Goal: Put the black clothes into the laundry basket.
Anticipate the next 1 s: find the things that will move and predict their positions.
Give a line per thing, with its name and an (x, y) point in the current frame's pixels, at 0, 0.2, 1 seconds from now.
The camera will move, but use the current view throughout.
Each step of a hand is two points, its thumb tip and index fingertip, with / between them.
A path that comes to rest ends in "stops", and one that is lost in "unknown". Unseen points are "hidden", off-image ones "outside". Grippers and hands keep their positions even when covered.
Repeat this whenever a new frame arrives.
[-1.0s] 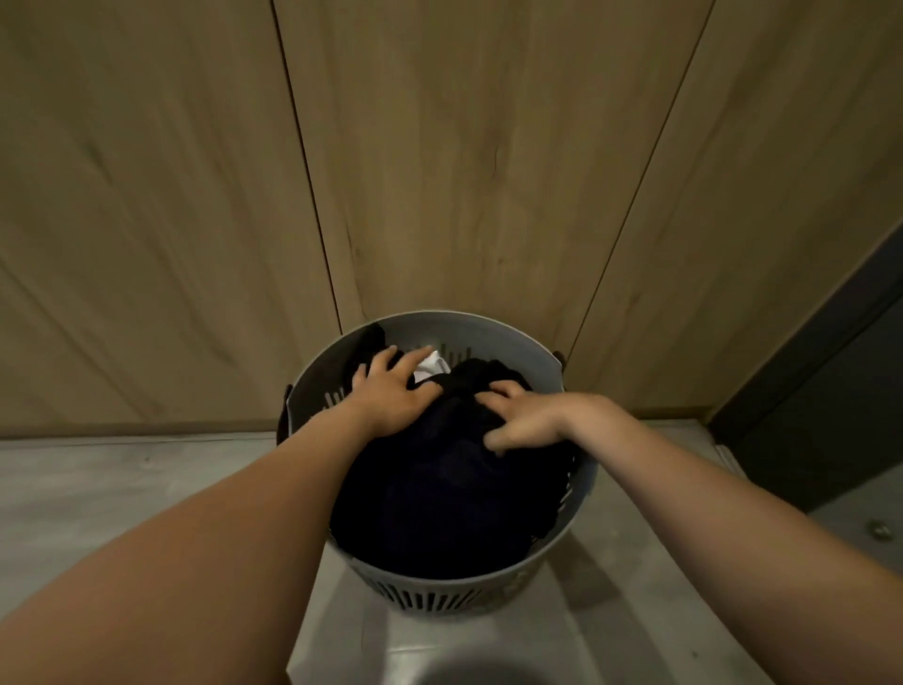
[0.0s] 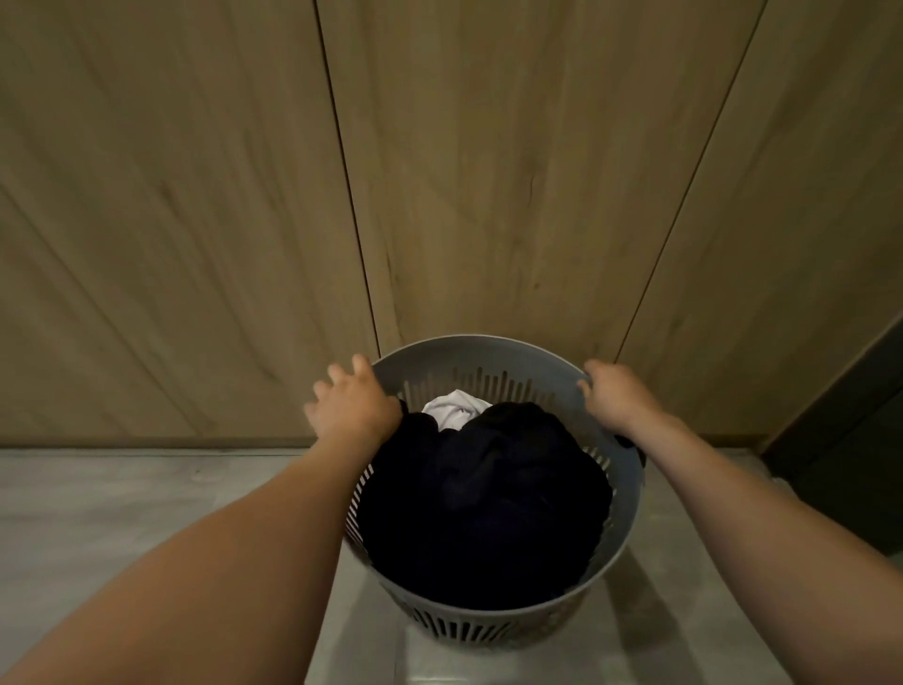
gray slotted laundry basket: (487, 483) (506, 482) (535, 481)
bundle of black clothes: (485, 501) (485, 501) (540, 483)
left hand: (393, 395)/(361, 377) (396, 396)/(384, 382) (450, 350)/(434, 368)
right hand: (581, 379)/(591, 388) (615, 393)/(626, 402) (605, 367)/(612, 367)

